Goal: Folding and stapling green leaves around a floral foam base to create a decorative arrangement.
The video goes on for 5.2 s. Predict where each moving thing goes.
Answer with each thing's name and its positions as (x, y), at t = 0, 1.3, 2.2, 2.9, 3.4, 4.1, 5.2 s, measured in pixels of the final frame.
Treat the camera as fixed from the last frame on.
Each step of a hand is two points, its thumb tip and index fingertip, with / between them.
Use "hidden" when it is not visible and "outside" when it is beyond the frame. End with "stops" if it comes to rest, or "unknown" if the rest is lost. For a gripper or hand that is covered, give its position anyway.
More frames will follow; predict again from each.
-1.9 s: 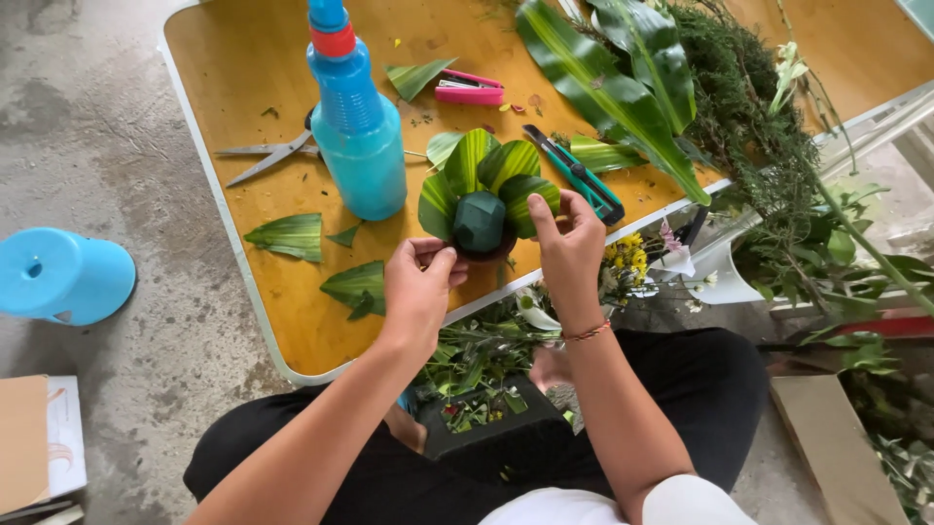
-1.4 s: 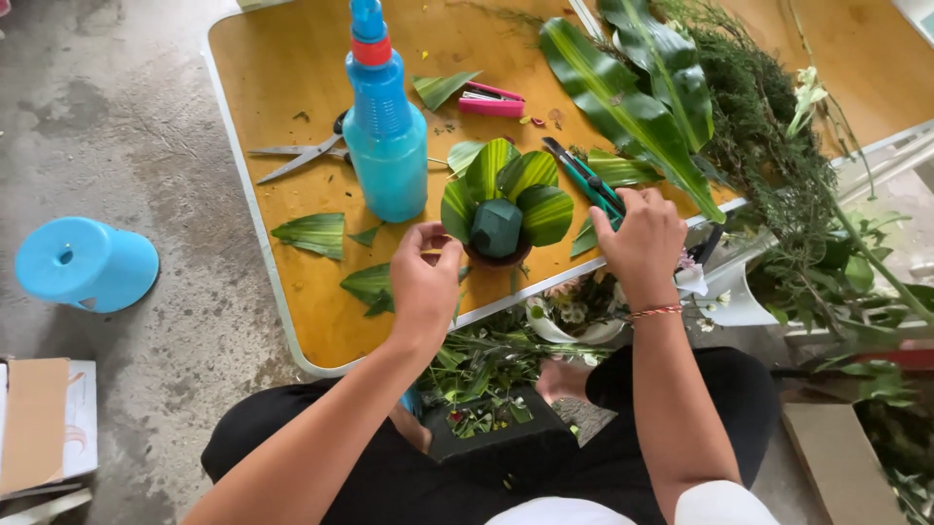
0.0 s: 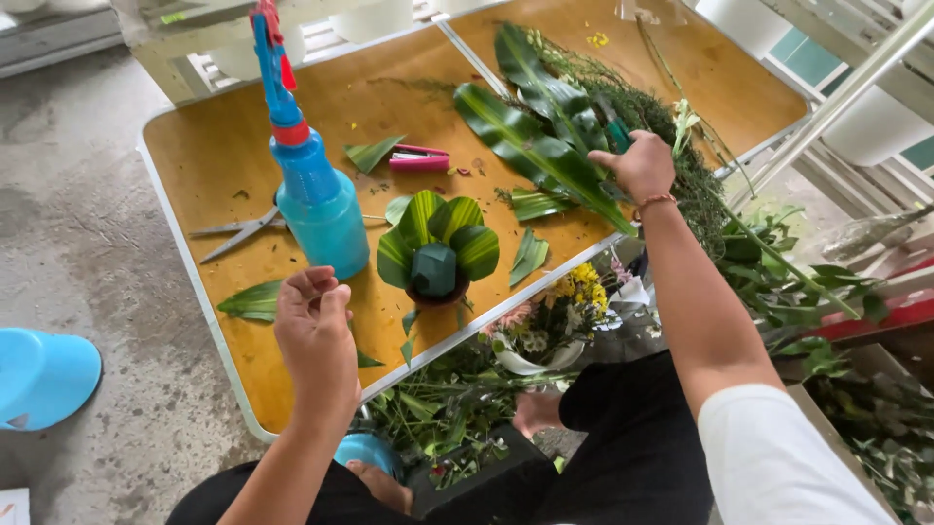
teal utility knife: (614, 131) (706, 108) (550, 396) (544, 340) (494, 344) (590, 238) (666, 64)
broad green striped leaf: hidden (626, 88) (370, 288) (420, 275) (444, 301) (489, 226) (529, 169)
left hand: (342, 289)/(331, 279) (354, 290)/(358, 286) (368, 282)/(386, 239) (416, 325)/(407, 273) (426, 330)/(435, 301) (410, 322)/(371, 262) (434, 332)/(446, 303)
right hand: (589, 161)/(615, 155) (670, 103)/(671, 107) (527, 387)/(521, 386) (545, 351)/(539, 326) (481, 344)/(478, 329) (555, 258)/(547, 260) (640, 65)/(646, 61)

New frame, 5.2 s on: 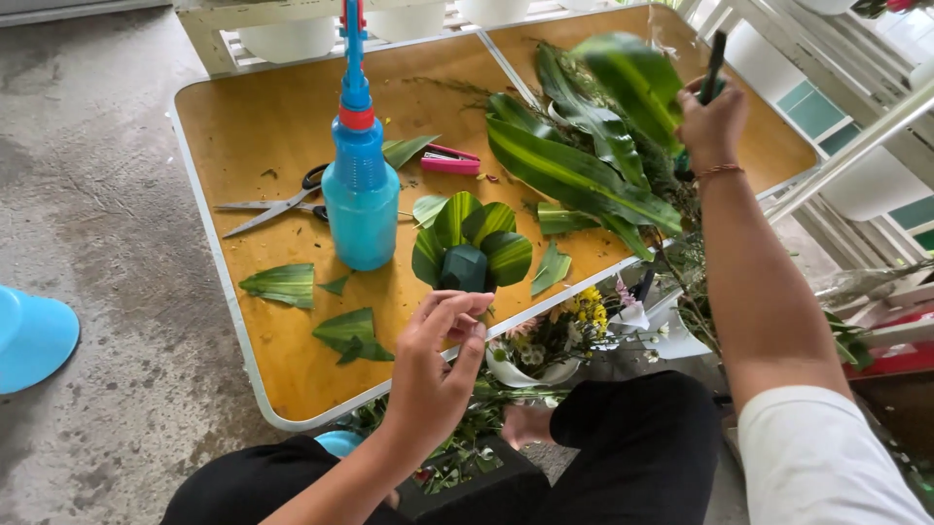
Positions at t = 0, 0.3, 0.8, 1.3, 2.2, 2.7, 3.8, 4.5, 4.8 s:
teal utility knife: (706, 96) (742, 109) (659, 196) (635, 338) (544, 417) (546, 396) (540, 407) (601, 184) (632, 134)
long green striped leaf: (636, 88) (696, 65) (656, 145) (521, 217) (392, 311) (466, 303) (449, 304) (559, 140) (558, 161)
left hand: (481, 326)/(494, 299) (485, 325)/(497, 300) (481, 325)/(493, 297) (482, 340)/(478, 244) (456, 319)/(417, 253) (460, 320)/(442, 265) (464, 317)/(441, 299) (436, 311)/(412, 267) (427, 311)/(410, 273)
right hand: (681, 94)/(688, 91) (716, 87)/(722, 89) (660, 145)/(634, 143) (614, 334)/(616, 327) (496, 418)/(519, 374) (510, 385)/(506, 382) (504, 408)/(506, 376) (613, 184)/(621, 188) (607, 148)/(623, 145)

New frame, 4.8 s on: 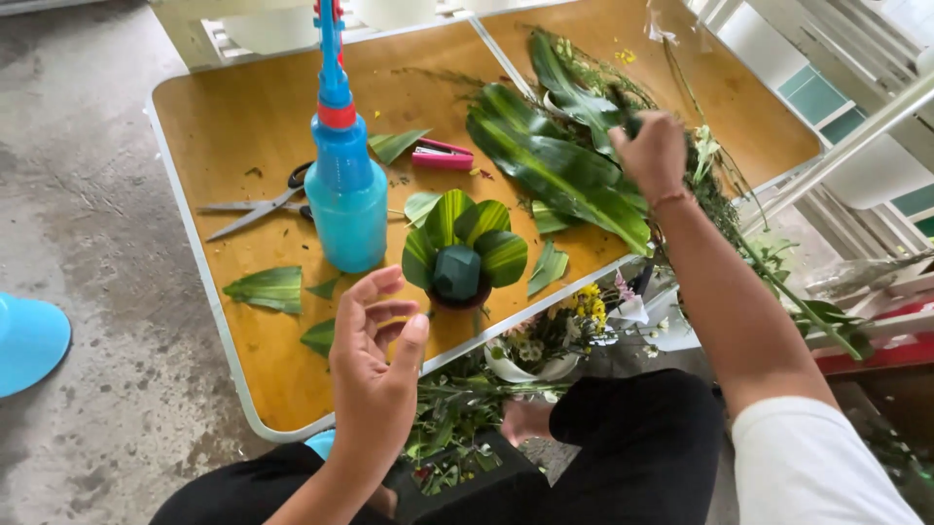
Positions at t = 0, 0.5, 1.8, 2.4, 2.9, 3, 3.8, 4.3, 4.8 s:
teal utility knife: (630, 125) (683, 73) (710, 119) (507, 478) (489, 488) (486, 487) (507, 419) (501, 390) (492, 345)
green leaf with yellow stripe: (575, 96) (618, 59) (665, 40) (474, 306) (437, 310) (433, 302) (356, 326) (401, 333) (467, 360)
left hand: (417, 318)/(400, 278) (419, 315)/(415, 285) (429, 315)/(433, 291) (524, 389)/(510, 295) (493, 345)/(441, 292) (490, 341)/(437, 288) (363, 334)/(371, 283) (430, 330)/(425, 289) (472, 355)/(473, 356)
right hand: (605, 140)/(621, 137) (654, 91)/(667, 87) (696, 116)/(705, 108) (509, 411)/(502, 409) (479, 401)/(480, 399) (478, 399)/(480, 397) (486, 407)/(485, 403) (555, 356)/(542, 335) (505, 356)/(508, 351)

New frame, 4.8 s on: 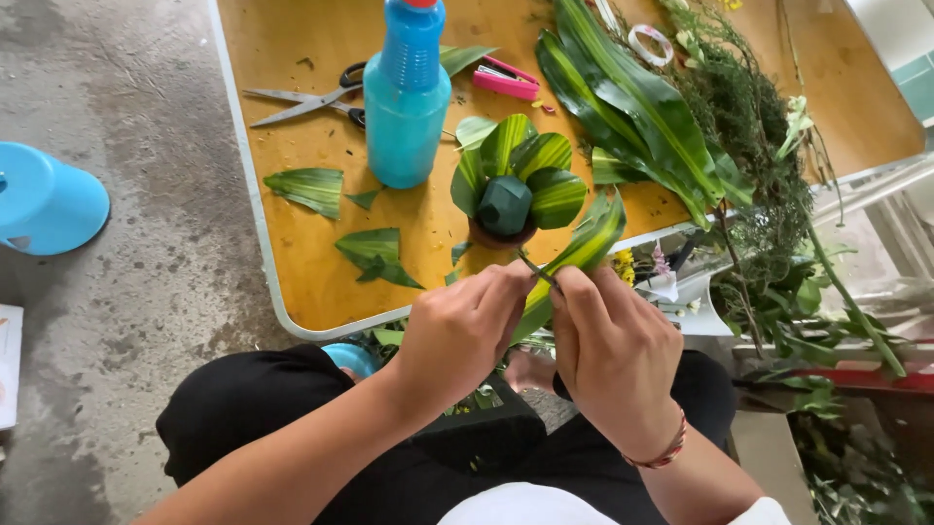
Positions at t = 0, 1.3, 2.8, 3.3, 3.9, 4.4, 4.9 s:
teal utility knife: (546, 279) (589, 369) (558, 320) (568, 314) (560, 308) (577, 363) (604, 329)
green leaf with yellow stripe: (572, 262) (544, 314) (549, 282) (544, 288) (533, 295) (542, 315) (522, 358)
left hand: (522, 285)/(522, 287) (522, 295)/(531, 288) (540, 311)/(545, 306) (543, 306)/(546, 298) (534, 304)/(533, 295) (545, 308)/(543, 280) (552, 307)/(546, 282)
right hand: (559, 292)/(561, 288) (589, 318)/(589, 319) (564, 336)/(568, 321) (579, 329)/(563, 314) (574, 323)/(546, 312) (510, 379)/(544, 307) (540, 326)/(546, 311)

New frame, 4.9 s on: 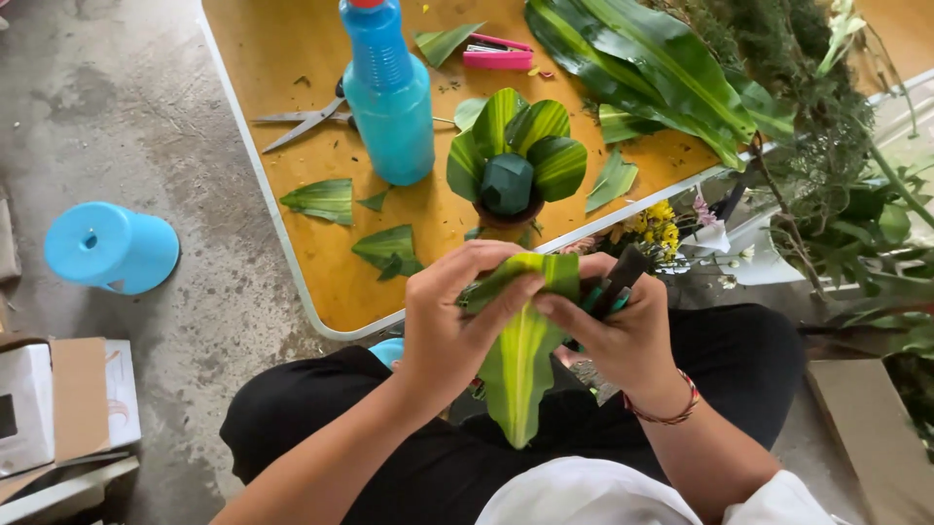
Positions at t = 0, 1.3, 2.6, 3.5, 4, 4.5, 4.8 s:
teal utility knife: (607, 295) (528, 290) (561, 277) (568, 303) (549, 332) (587, 305) (596, 287)
green leaf with yellow stripe: (521, 335) (501, 314) (504, 294) (473, 303) (453, 237) (480, 274) (464, 269)
left hand: (539, 282)/(531, 257) (515, 287)/(518, 277) (520, 290)/(522, 276) (430, 222)/(388, 188) (466, 231)/(488, 205) (468, 240)/(481, 193) (468, 238)/(468, 216)
right hand: (539, 301)/(547, 285) (534, 310)/(551, 291) (579, 292)/(553, 275) (511, 313)/(524, 307) (502, 326)/(515, 324) (534, 306)/(532, 302) (564, 284)/(565, 275)

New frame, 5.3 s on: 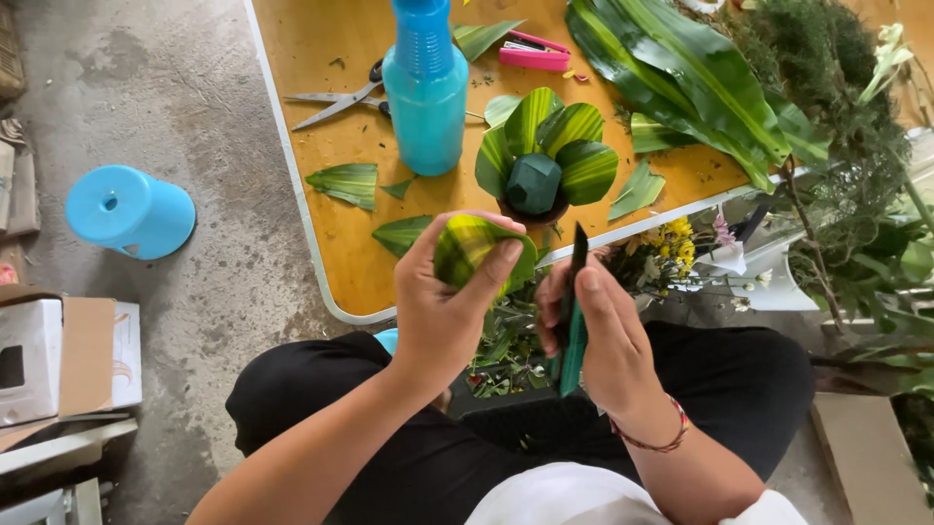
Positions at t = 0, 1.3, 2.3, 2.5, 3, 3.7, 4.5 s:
teal utility knife: (572, 314) (531, 313) (510, 344) (511, 347) (508, 357) (532, 332) (577, 296)
green leaf with yellow stripe: (479, 252) (470, 259) (485, 254) (487, 254) (487, 256) (455, 246) (507, 309)
left hand: (518, 244)/(512, 229) (520, 247)/(499, 244) (525, 248)/(501, 245) (523, 248)/(499, 245) (528, 250)/(504, 246) (452, 219)/(436, 180) (501, 252)/(511, 214)
right hand: (593, 269)/(547, 296) (545, 268)/(505, 297) (526, 282)/(485, 314) (524, 281)/(485, 315) (516, 285)/(480, 331) (471, 321)/(505, 279) (529, 303)/(531, 274)

